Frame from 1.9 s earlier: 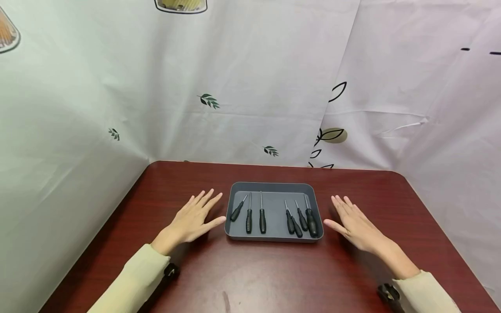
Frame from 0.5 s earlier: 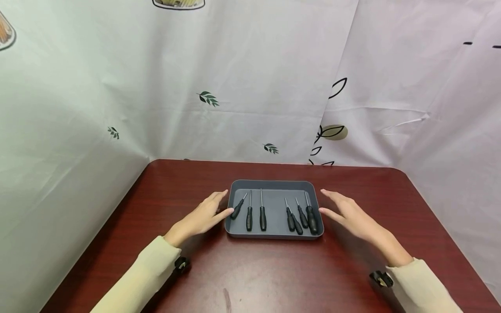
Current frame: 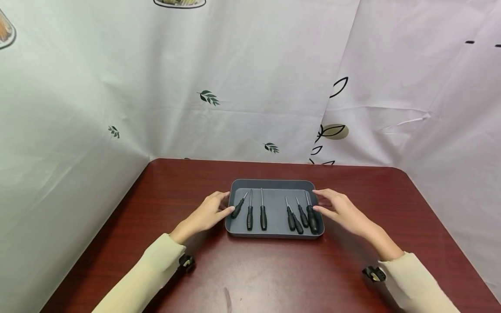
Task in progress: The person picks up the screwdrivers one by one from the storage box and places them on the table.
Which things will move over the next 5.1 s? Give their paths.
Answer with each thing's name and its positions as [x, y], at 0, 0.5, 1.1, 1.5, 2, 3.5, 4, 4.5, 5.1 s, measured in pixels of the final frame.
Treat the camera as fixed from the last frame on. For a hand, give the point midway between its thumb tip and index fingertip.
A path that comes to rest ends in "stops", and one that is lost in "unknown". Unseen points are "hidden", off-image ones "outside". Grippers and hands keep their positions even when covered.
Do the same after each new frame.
right hand: [311, 202] [305, 204] [294, 206] [288, 207] [279, 208] [260, 213] stops

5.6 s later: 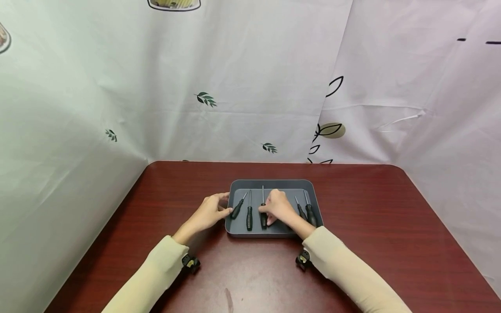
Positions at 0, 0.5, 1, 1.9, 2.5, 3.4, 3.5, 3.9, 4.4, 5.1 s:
black-handled screwdriver: [264, 211] [265, 211] [267, 209] [273, 206] [280, 204] [288, 208] [289, 207] [294, 202] [300, 200] [308, 198]
right hand: [261, 213] [260, 210] [262, 209] [269, 206] [276, 205] [285, 204] [286, 203] [291, 202] [296, 201] [305, 198]

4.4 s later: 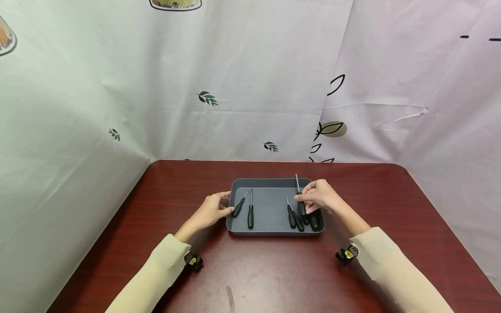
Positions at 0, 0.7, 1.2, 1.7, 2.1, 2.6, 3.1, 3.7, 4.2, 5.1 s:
black-handled screwdriver: [301, 199] [309, 197] [315, 197] [322, 199] [327, 201] [329, 201] [331, 204] [331, 206] stops
right hand: [297, 199] [306, 197] [312, 197] [319, 200] [324, 201] [326, 201] [327, 204] [328, 207] stops

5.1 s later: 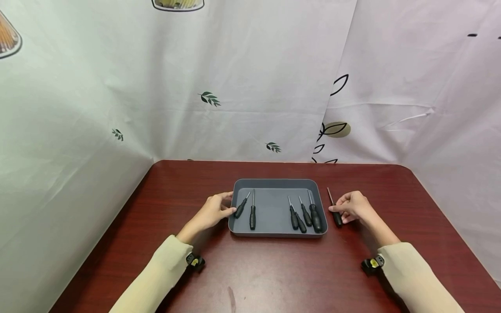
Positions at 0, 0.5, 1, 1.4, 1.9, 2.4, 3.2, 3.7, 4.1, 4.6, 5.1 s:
right hand: [332, 211] [332, 211] [332, 211] [333, 211] [334, 205] [332, 201] [327, 196] [322, 195] [316, 196] [309, 197] [301, 199]

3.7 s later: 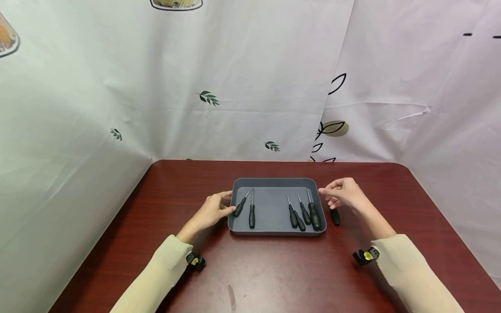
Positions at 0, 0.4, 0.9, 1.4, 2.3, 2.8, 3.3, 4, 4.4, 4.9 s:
right hand: [321, 193] [314, 195] [307, 196] [300, 197] [286, 201] [278, 204] [272, 205] [265, 206] [262, 207] [258, 210]

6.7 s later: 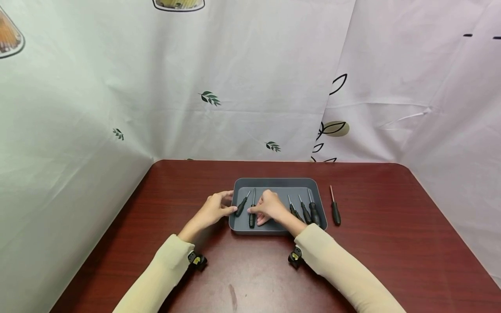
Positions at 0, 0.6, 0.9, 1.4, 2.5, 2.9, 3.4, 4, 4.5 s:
screwdriver with black ribbed handle: [253, 211] [254, 212] [255, 211] [256, 211] [260, 206] [263, 205] [264, 203] [267, 203] [270, 202]
right hand: [248, 215] [248, 215] [249, 217] [251, 215] [255, 210] [257, 208] [260, 207] [262, 207] [265, 206]

